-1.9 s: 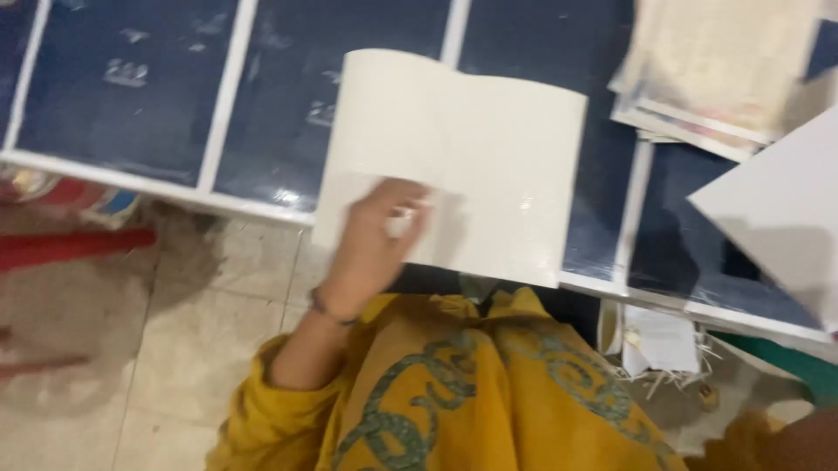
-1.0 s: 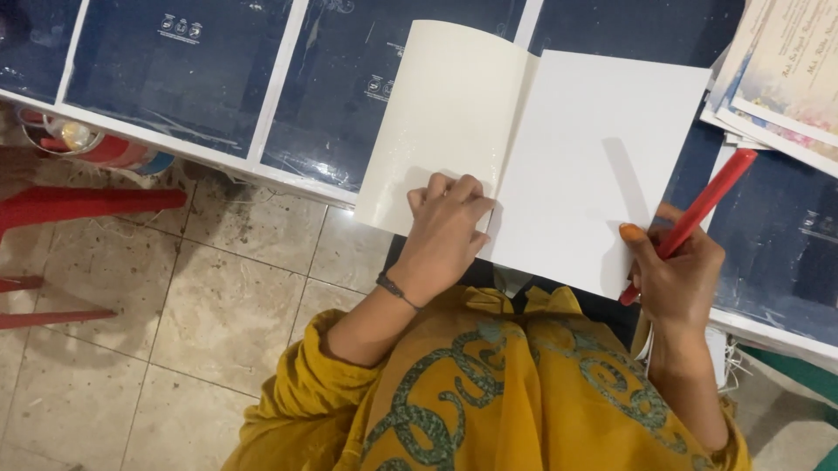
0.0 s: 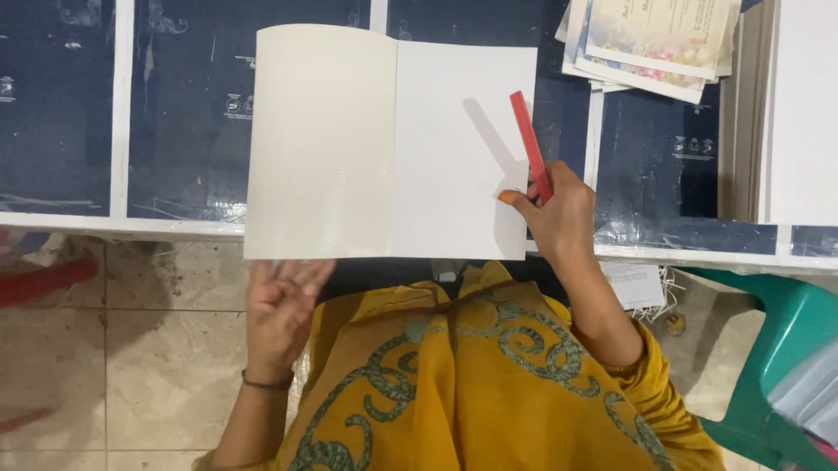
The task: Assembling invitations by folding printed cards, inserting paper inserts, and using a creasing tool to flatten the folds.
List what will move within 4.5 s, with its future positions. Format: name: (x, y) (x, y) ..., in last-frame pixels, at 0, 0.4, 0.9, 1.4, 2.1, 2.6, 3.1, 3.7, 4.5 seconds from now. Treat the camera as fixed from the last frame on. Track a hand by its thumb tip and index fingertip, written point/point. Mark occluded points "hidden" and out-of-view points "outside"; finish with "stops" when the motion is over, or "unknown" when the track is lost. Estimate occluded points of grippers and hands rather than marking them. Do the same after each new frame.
red creasing tool: (532, 150) (564, 131) (502, 196) (506, 210) (483, 138) (615, 76) (605, 158) (598, 171) (565, 211)
floral folded invitation card: (367, 144) (445, 134) (445, 138) (446, 136) (448, 150) (518, 101) outside stops
floral folded invitation card: hidden hidden hidden outside outside outside outside outside (462, 143)
left hand: (309, 287)/(284, 241) (456, 209)/(462, 182) (476, 225)/(472, 176) (496, 302)/(506, 255) (402, 247)/(386, 194) (393, 227)/(385, 176) outside (182, 57)/(162, 28) (394, 200)/(393, 174)
right hand: (507, 196)/(533, 185) (534, 165)/(535, 168) (492, 237)/(503, 189) (537, 211)/(481, 187) (475, 138)/(508, 172) (559, 136)/(566, 109) (610, 162)/(610, 149) (595, 178)/(613, 152) (515, 213)/(530, 202)

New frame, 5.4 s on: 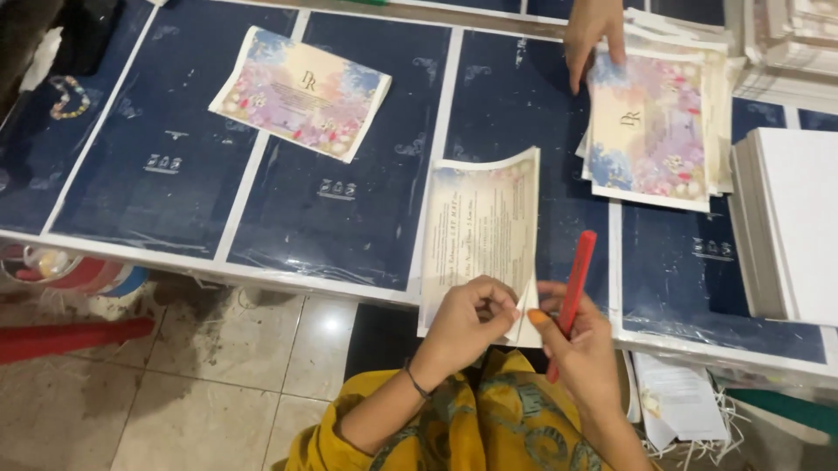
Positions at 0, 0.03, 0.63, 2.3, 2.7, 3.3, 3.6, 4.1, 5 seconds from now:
red creasing tool: (572, 298) (573, 297) (569, 277) hidden hidden (611, 250) (601, 237) (565, 236) (603, 245)
floral folded invitation card: (482, 242) (482, 242) (450, 227) (452, 225) (438, 224) (407, 215) (408, 217) (434, 216) (514, 220)
white paper insert: (804, 225) (804, 225) (804, 225) outside (625, 235) (524, 224) (528, 225) (510, 231) hidden
left hand: (517, 309)/(512, 314) (515, 308)/(509, 314) (324, 279)/(321, 278) (330, 266)/(327, 258) (455, 287)/(459, 257) (446, 291)/(449, 278) (444, 290)/(451, 274) (443, 293)/(455, 278) (521, 273)/(516, 237)
right hand: (531, 310)/(537, 286) (532, 309)/(539, 281) (563, 295)/(565, 291) outside (682, 339)/(657, 352) (561, 261)/(578, 266) (559, 266)/(587, 266) (547, 274)/(571, 266) (574, 269)/(581, 254)

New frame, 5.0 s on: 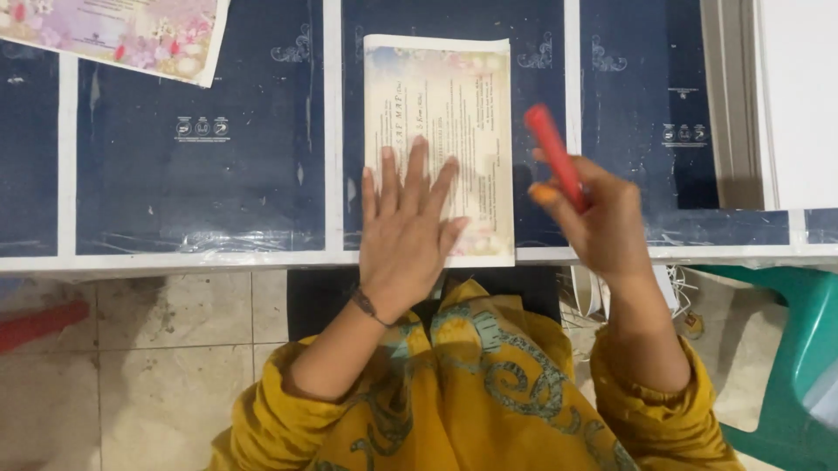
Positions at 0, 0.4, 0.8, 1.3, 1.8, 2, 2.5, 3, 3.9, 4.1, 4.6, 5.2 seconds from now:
red creasing tool: (558, 161) (509, 217) (578, 110) (388, 41) (495, 73) (562, 81) outside (629, 72) (387, 248) (487, 235) (578, 145) (588, 10)
floral folded invitation card: (439, 150) (454, 142) (430, 139) (400, 161) (416, 161) (383, 150) outside outside stops
floral folded invitation card: (118, 33) (118, 33) (118, 33) (118, 33) (118, 33) (118, 33) outside outside (324, 147) (340, 159) (442, 153) (407, 165)
left hand: (461, 213)/(451, 166) (476, 225)/(457, 166) (497, 277)/(494, 212) (494, 313)/(519, 268) (412, 271)/(388, 214) (404, 262)/(374, 221) (216, 86)/(197, 77) (213, 80)/(203, 75) (358, 264)/(364, 251) (372, 243)/(389, 254) (382, 131)/(395, 105) (229, 31)/(245, 55)
right hand: (524, 197)/(532, 176) (497, 252)/(499, 199) (600, 164)/(576, 126) (407, 64)/(397, 51) (519, 97)/(490, 67) (543, 117)/(530, 103) outside (600, 101)/(632, 74) (410, 257)/(401, 233) (448, 264)/(441, 256) (554, 188)/(558, 169) (586, 57)/(584, 41)

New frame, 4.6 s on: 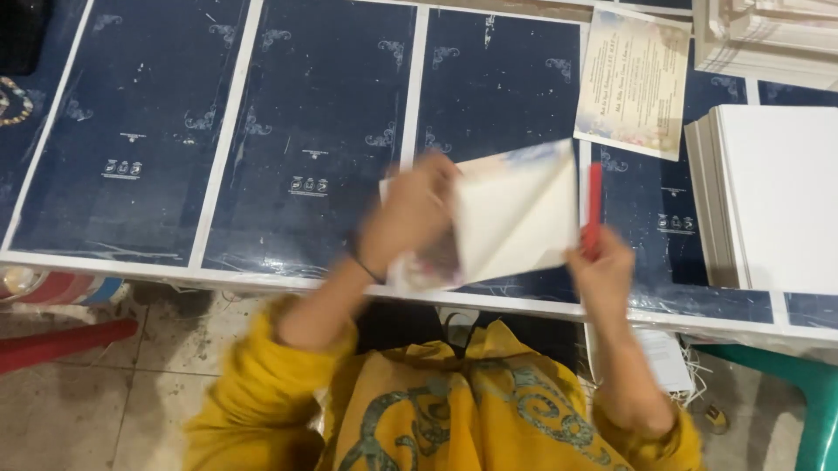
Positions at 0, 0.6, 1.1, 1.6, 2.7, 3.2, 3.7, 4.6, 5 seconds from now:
red creasing tool: (593, 220) (602, 124) (668, 204) (744, 297) (587, 216) (572, 223) (571, 224) (532, 249) (564, 213)
floral folded invitation card: (484, 216) (454, 224) (459, 222) (461, 213) (425, 211) (428, 222) (425, 219) (482, 214) (485, 216)
white paper insert: (783, 196) (783, 196) (793, 201) (664, 196) (513, 213) (515, 221) (512, 224) hidden hidden
left hand: (446, 196)/(457, 179) (341, 119)/(345, 134) (345, 183)/(342, 163) (447, 235)/(450, 211) (445, 284)/(455, 255) (436, 343)/(454, 312) (311, 280)/(267, 224) (529, 268)/(518, 209) (526, 283)/(537, 227)
right hand: (572, 252)/(576, 237) (600, 156)/(598, 145) (822, 208)/outside (723, 229)/(736, 220) (548, 257)/(579, 252) (549, 262)/(579, 257) (546, 260)/(573, 255) (522, 292)/(534, 244) (594, 267)/(580, 227)

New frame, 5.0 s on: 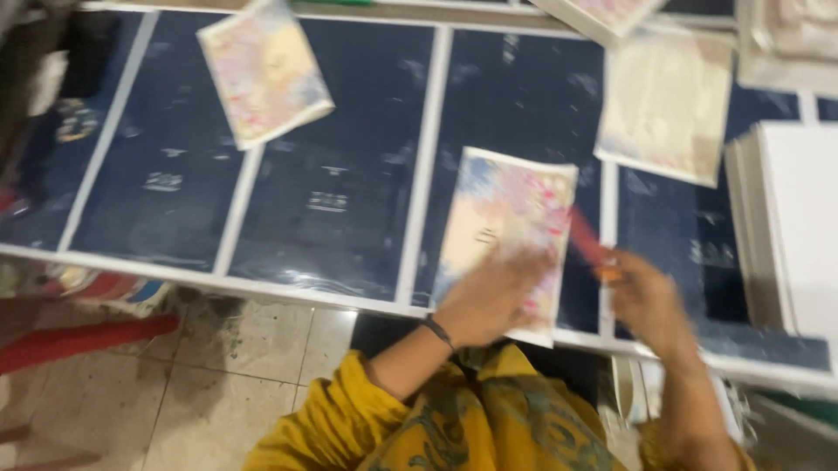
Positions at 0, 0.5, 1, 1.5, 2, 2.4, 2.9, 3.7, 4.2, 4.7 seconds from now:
red creasing tool: (589, 242) (463, 212) (575, 197) (579, 200) (657, 186) (613, 121) (570, 140) (764, 170) (573, 222) (563, 287)
floral folded invitation card: (665, 107) (665, 107) (665, 107) (665, 107) (665, 107) (686, 98) (656, 133) (722, 100) stops
floral folded invitation card: (504, 242) (515, 236) (516, 240) (504, 238) (507, 241) (511, 246) (510, 242) (645, 158) (650, 149) (654, 139)
left hand: (542, 316)/(556, 258) (538, 384)/(573, 345) (493, 308)/(498, 241) (587, 347)/(579, 257) (563, 274)/(535, 201) (487, 338)/(475, 243) (474, 323)/(476, 256) (472, 300)/(477, 269) (439, 255)/(430, 197) (353, 95)/(335, 83)
right hand: (620, 301)/(605, 258) (485, 209)/(477, 219) (559, 234)/(565, 208) (585, 213)/(594, 201) (633, 210)/(661, 206) (600, 133)/(628, 131) (581, 167)/(593, 159) (721, 190)/(764, 224) (560, 228)/(579, 186) (566, 287)/(569, 247)

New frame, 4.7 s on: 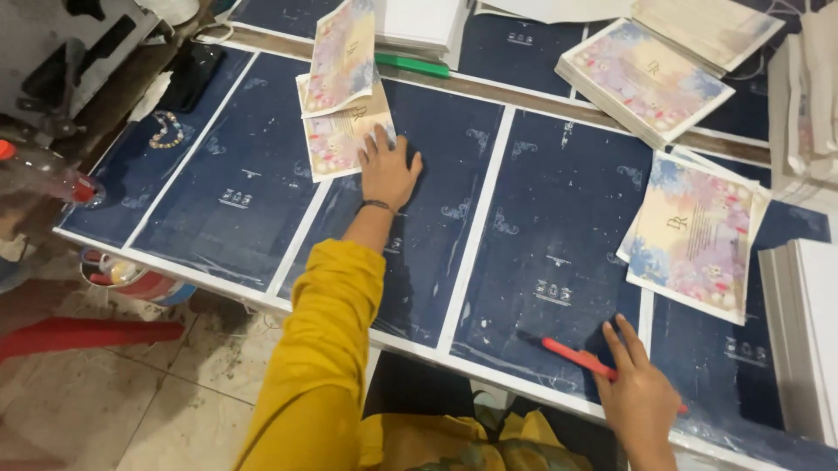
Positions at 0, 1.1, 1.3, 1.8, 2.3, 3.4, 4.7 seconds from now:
red creasing tool: (596, 366) (594, 385) (600, 405) (589, 414) (581, 398) outside outside
floral folded invitation card: (347, 133) (522, 330) (520, 335) (521, 329) (524, 335) (485, 312) (493, 300)
white paper insert: (822, 327) (822, 327) (822, 327) (822, 327) (822, 327) outside (703, 337)
left hand: (417, 155)/(402, 141) (456, 364)/(448, 356) (451, 375)/(447, 364) (535, 431)/(516, 415) (519, 401)/(523, 398) (358, 311)/(353, 307) (476, 352)/(481, 329)
right hand: (598, 367)/(606, 327) (556, 377)/(555, 364) (563, 394)/(556, 375) (549, 406)/(548, 386) (548, 416)/(560, 392) outside (741, 401)/(780, 396)

